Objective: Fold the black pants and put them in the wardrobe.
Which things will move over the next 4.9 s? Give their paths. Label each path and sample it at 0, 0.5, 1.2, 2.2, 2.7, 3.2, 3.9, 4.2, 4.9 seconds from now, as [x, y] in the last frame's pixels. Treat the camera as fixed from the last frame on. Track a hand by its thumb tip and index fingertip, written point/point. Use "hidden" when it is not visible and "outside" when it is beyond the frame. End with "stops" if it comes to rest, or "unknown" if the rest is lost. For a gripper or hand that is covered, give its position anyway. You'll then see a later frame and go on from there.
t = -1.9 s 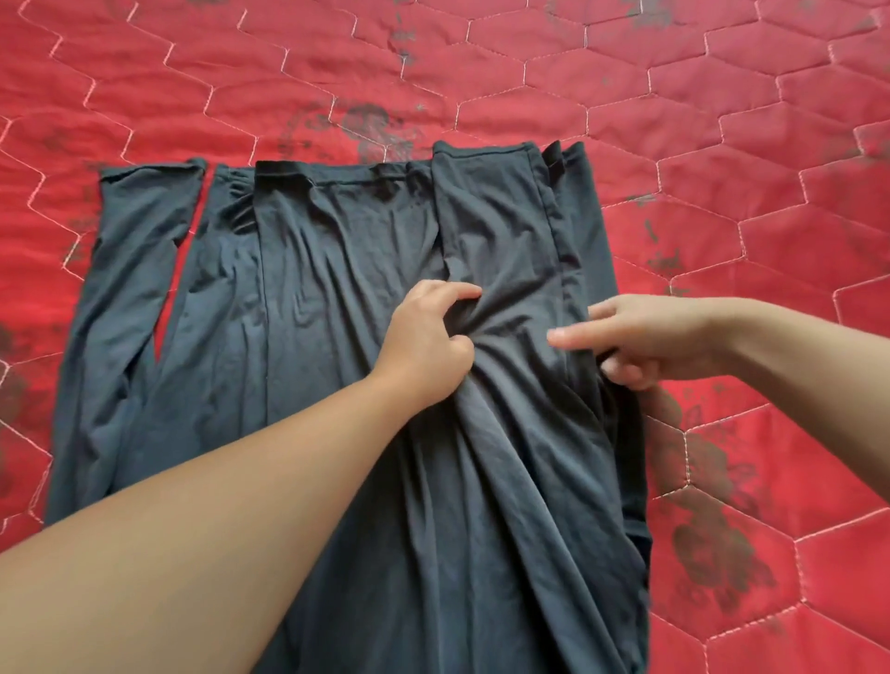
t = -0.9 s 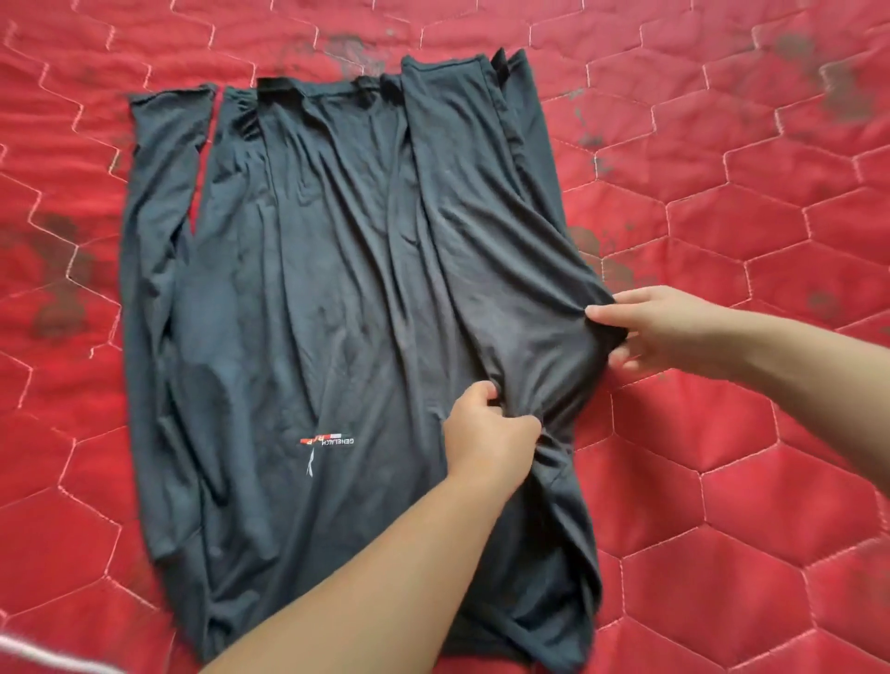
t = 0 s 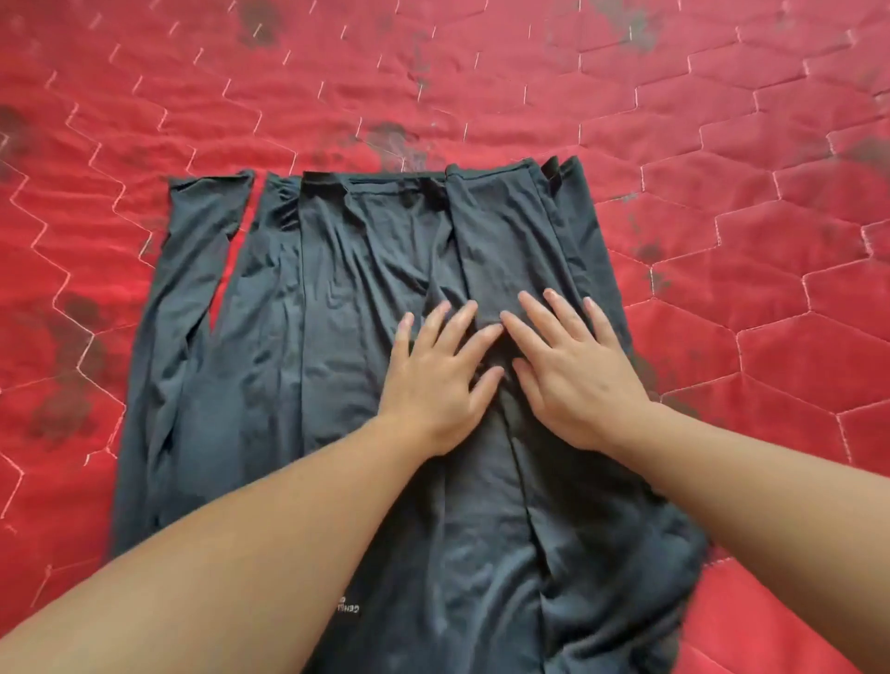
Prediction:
black long-sleeved shirt: [403, 507] [410, 430] [378, 429] [360, 429] [392, 436] [354, 424] [371, 419] [360, 413] [356, 413]
left hand: [499, 367]/[494, 323] [465, 311]/[450, 260] [157, 324]/[114, 306] [202, 342]/[226, 337] [189, 376]/[160, 395] [181, 377]/[132, 385] [181, 374]/[143, 384] [182, 374]/[142, 383] [178, 372]/[151, 382]
right hand: [517, 363]/[508, 313] [510, 257]/[526, 212] [237, 365]/[243, 313] [274, 219]/[239, 223] [315, 262]/[320, 259] [238, 195]/[282, 243] [299, 216]/[317, 226] [311, 154]/[308, 158] [264, 237]/[254, 232]

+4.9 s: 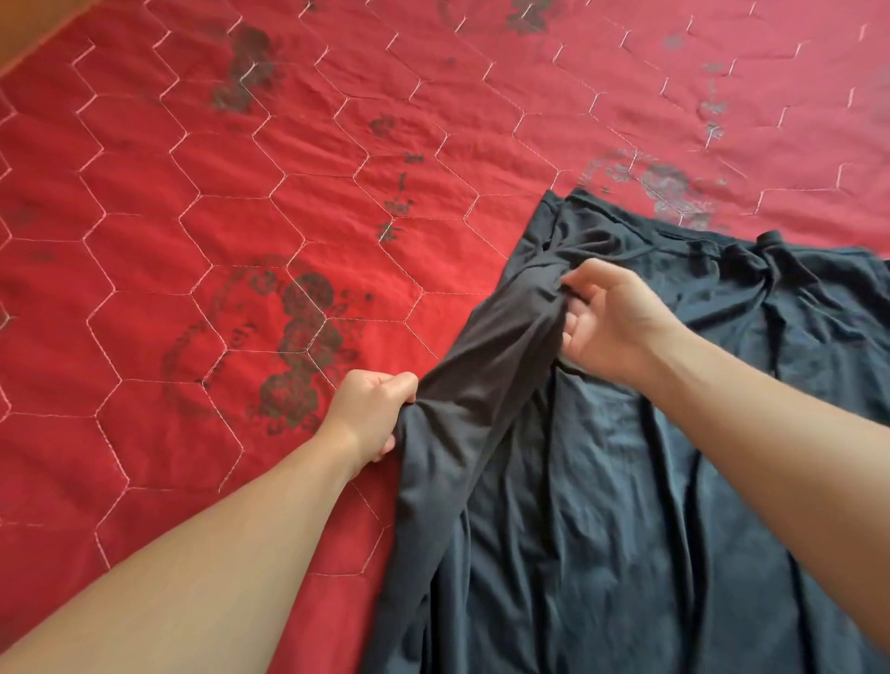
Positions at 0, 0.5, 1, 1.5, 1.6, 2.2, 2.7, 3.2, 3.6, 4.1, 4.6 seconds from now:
black long-sleeved shirt: [647, 535] [655, 537] [645, 533] [638, 508] [640, 501] [637, 561] [646, 647] [652, 648] [659, 571] [678, 535] [666, 527]
left hand: [407, 390]/[391, 400] [406, 391]/[393, 404] [384, 406]/[359, 428] [386, 416]/[375, 386] [385, 416]/[377, 385] [387, 421]/[384, 393] [374, 660]/[398, 612] outside [485, 562]/[493, 513] [488, 516]/[482, 449] [485, 520]/[486, 447]
right hand: [554, 281]/[553, 276] [667, 209]/[698, 177] [602, 284]/[605, 289] [542, 226]/[547, 233] [543, 199]/[540, 210] [485, 403]/[505, 453] [540, 404]/[530, 397] [551, 468]/[556, 475] [580, 402]/[594, 436] [638, 380]/[646, 385] [623, 233]/[660, 239]

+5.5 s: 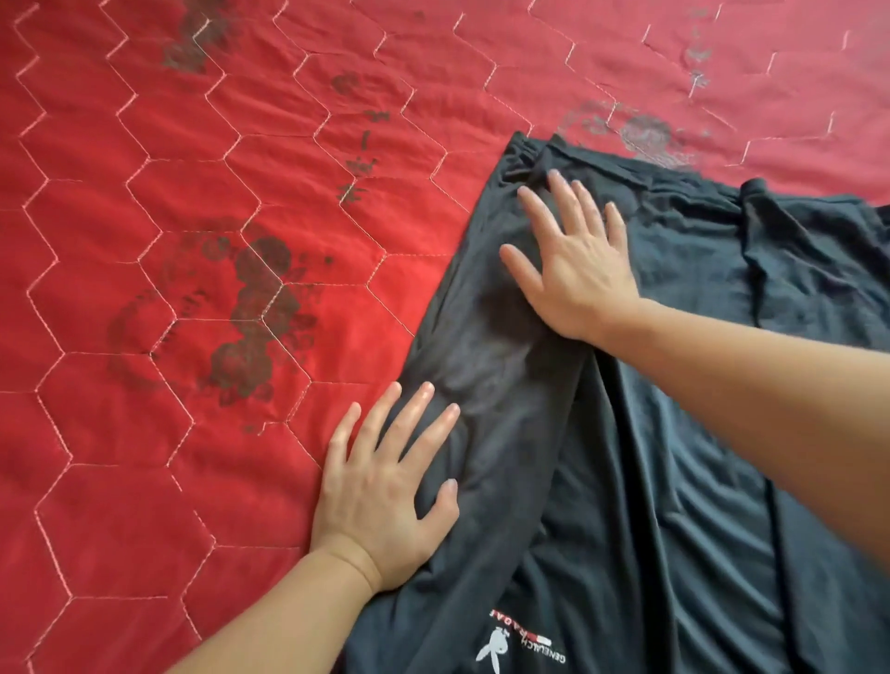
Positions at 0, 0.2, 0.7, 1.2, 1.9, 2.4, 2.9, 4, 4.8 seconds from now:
black long-sleeved shirt: [647, 486] [687, 491] [698, 628] outside outside outside [709, 561] [691, 515] [678, 503]
left hand: [448, 484]/[450, 410] [448, 481]/[446, 406] outside outside outside outside [455, 525]/[457, 532] outside [718, 446]/[708, 373]
right hand: [506, 250]/[520, 196] [533, 457]/[531, 387] outside outside outside outside outside outside outside

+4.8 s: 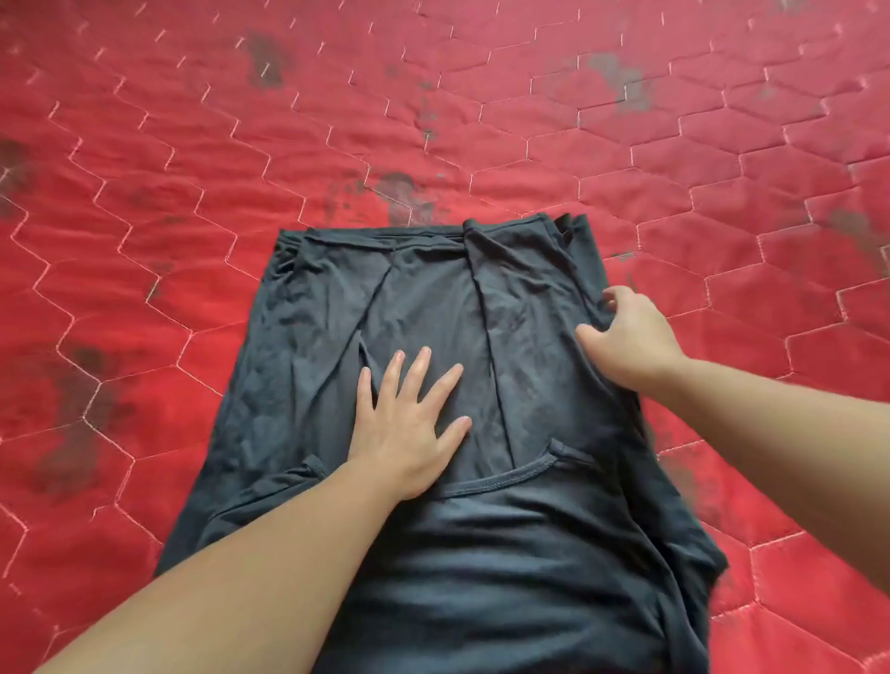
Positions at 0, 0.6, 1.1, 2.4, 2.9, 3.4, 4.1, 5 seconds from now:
black long-sleeved shirt: [459, 466] [467, 462] [459, 493] [471, 561] [431, 537] [392, 536] [365, 576] [403, 563]
left hand: [464, 413]/[455, 359] [461, 413]/[447, 361] [387, 353]/[406, 358] [432, 489]/[430, 474] [329, 512]/[330, 498] [299, 572]/[298, 557] [170, 593]/[148, 605] [201, 656]/[214, 636]
right hand: [579, 326]/[605, 293] [537, 247]/[556, 244] [653, 443]/[625, 421] [701, 598]/[692, 569] [646, 596]/[640, 594] [408, 550]/[432, 530] [233, 636]/[243, 605] outside/[263, 664]

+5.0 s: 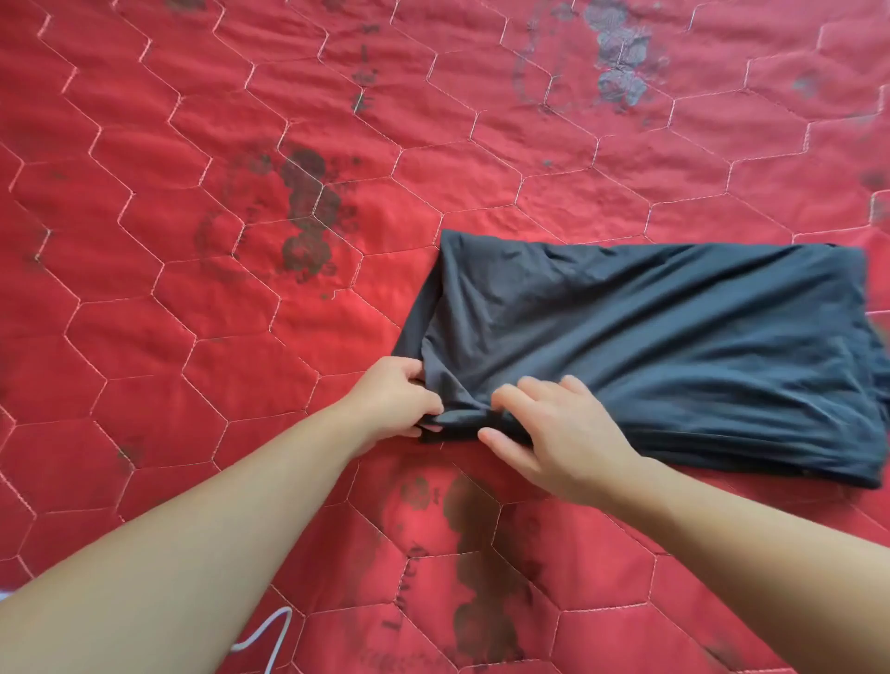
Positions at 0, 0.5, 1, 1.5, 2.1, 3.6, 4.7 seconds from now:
black long-sleeved shirt: [640, 354] [625, 292] [602, 315] [639, 345] [750, 350] [775, 358] [796, 363]
left hand: [437, 410]/[445, 398] [471, 354]/[456, 357] [440, 345]/[420, 373] [451, 380]/[395, 347] [651, 380]/[651, 311] [691, 388]/[660, 368] [693, 407]/[680, 353]
right hand: [482, 433]/[500, 417] [465, 242]/[483, 272] [419, 282]/[423, 269] [485, 357]/[499, 301] [626, 294]/[586, 296] [848, 413]/[849, 407] [721, 342]/[722, 299]

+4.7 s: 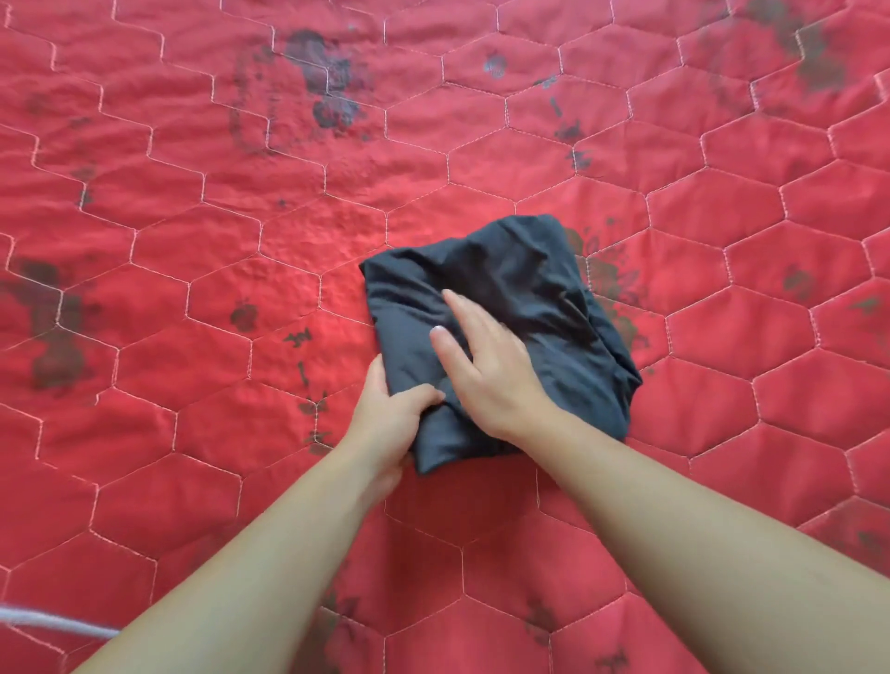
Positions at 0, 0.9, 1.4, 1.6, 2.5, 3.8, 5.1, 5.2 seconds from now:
black long-sleeved shirt: [515, 327] [572, 321] [568, 354] [555, 351] [453, 333] hidden hidden hidden
left hand: [445, 397]/[429, 347] [598, 408]/[592, 347] [600, 414]/[549, 391] [555, 439]/[536, 413] [372, 299]/[352, 339] unknown
right hand: [430, 334]/[439, 289] [632, 322]/[629, 291] [504, 276]/[497, 232] [511, 270]/[542, 248] [527, 234]/[529, 262] unknown

